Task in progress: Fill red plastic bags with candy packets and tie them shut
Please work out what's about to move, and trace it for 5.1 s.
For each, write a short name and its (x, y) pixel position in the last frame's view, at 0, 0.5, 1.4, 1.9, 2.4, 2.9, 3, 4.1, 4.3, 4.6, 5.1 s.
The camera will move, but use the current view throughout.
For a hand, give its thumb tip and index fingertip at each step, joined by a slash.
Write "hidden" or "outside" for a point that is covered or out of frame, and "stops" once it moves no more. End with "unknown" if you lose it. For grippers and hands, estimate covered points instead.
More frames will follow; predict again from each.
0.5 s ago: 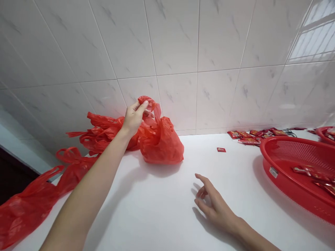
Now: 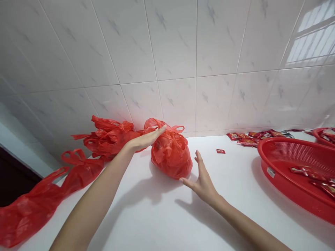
red plastic bag stuffed with bags: (171, 153) (176, 160) (184, 159) (188, 153) (178, 139) (165, 136) stops
thin red plastic bag: hidden hidden hidden hidden (141, 147) (160, 157) (162, 157) (147, 116) (159, 145) (172, 183) (174, 190)
crumpled red plastic bag: hidden hidden hidden hidden (151, 150) (172, 164) (179, 166) (213, 156) (211, 150) (183, 116) (155, 136)
left hand: (167, 126)/(164, 134) (184, 157)/(184, 152) (171, 149)/(174, 146) unknown
right hand: (181, 177)/(197, 149) (180, 184)/(190, 158) (191, 171)/(194, 152) (197, 164)/(200, 149) (187, 152)/(191, 137) (177, 165)/(173, 147) (186, 165)/(180, 151) (221, 155)/(222, 156) (220, 153)/(224, 153) (191, 130)/(192, 126) (153, 147)/(155, 145)

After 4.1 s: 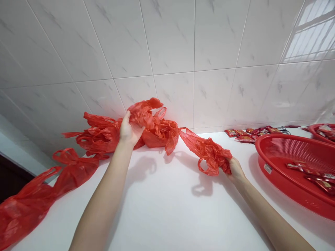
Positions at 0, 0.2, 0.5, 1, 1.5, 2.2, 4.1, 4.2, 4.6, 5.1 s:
thin red plastic bag: (142, 113) (155, 143) (169, 181) (171, 188) (173, 180) (186, 181) (192, 195) (190, 192) (184, 180) (177, 177)
crumpled red plastic bag: (210, 153) (209, 147) (180, 112) (151, 134) (149, 129) (149, 129) hidden hidden hidden hidden
left hand: (130, 111)/(137, 110) (147, 131)/(153, 136) (169, 164)/(168, 171) (173, 171)/(172, 178) (165, 162)/(168, 171) unknown
right hand: (218, 153)/(219, 153) (218, 150)/(222, 150) (188, 127)/(189, 123) (149, 145)/(151, 143) (157, 146)/(155, 138) (201, 170)/(207, 179) (210, 171)/(208, 166) (203, 190)/(192, 184) (198, 174)/(196, 164) (191, 186)/(190, 185)

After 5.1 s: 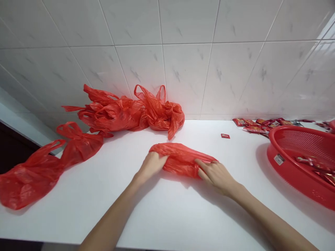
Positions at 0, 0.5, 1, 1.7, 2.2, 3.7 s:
thin red plastic bag: (182, 160) (189, 149) (189, 164) (194, 164) (190, 162) (207, 159)
right hand: (197, 169)/(195, 168) (199, 174)/(191, 163) (197, 169)/(192, 174) (207, 160)/(212, 171) (204, 163)/(206, 171) (222, 170)/(222, 160)

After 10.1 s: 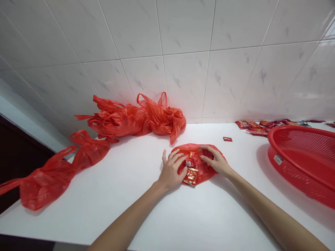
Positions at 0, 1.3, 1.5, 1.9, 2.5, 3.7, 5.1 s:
thin red plastic bag: (198, 164) (191, 151) stops
handful of red candy packets: (192, 167) (192, 156) (192, 156) (189, 154) stops
red and gold candy packet: (191, 176) (196, 166) (195, 165) (190, 168) (193, 168) (193, 163) (191, 164)
left hand: (185, 167)/(189, 160) (191, 167)/(196, 164) (191, 164)/(195, 163) (189, 161)/(190, 158) (192, 165)/(194, 169) (194, 167)/(193, 176) (195, 168)/(195, 177)
right hand: (201, 156)/(197, 148) (202, 158)/(200, 158) (203, 158)/(200, 157) (194, 162)/(195, 170) (196, 160)/(200, 170) (199, 158)/(200, 172) (195, 163)/(198, 176)

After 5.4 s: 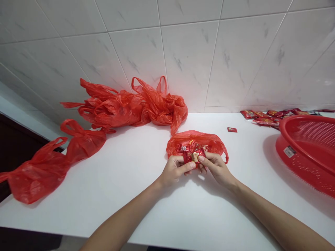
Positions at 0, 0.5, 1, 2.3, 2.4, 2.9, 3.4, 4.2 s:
red and gold candy packet: (194, 157) (195, 155) (194, 157) (193, 158) (193, 158) (184, 160) (187, 162) hidden
left hand: (198, 163)/(199, 168) (195, 161)/(194, 170) (195, 163)/(196, 169) (198, 166)/(199, 173) (197, 164)/(197, 171) (186, 162)/(184, 153) (185, 162)/(190, 151) (189, 153)/(189, 153)
right hand: (199, 156)/(202, 170) (200, 155)/(202, 168) (200, 155)/(205, 168) (199, 157)/(202, 171) (200, 155)/(202, 168) (197, 153)/(204, 164) (196, 156)/(196, 153) (201, 152)/(204, 160)

